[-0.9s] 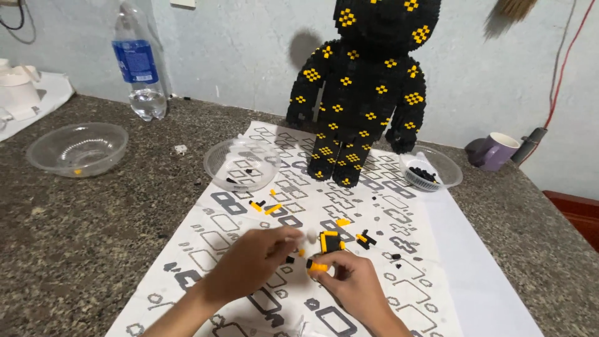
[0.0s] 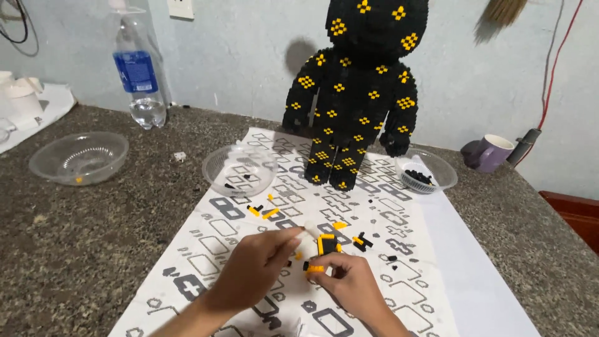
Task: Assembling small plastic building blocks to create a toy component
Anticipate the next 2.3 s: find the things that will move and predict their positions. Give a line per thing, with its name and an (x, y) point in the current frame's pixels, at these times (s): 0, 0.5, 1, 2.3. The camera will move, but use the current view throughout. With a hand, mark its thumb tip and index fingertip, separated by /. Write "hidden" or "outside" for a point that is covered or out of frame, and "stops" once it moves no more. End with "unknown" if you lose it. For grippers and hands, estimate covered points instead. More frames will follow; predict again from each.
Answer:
small white plastic hammer tool: (304, 234) (312, 256) (316, 258) (312, 243)
small yellow and black block assembly: (314, 268) (316, 269) (316, 270) (326, 256)
left hand: (298, 243)/(306, 234) (304, 268)/(313, 258) (304, 266)/(314, 257) (312, 259)/(318, 244)
right hand: (310, 273)/(310, 269) (309, 274)/(307, 270) (310, 275)/(307, 269) (320, 267)/(316, 261)

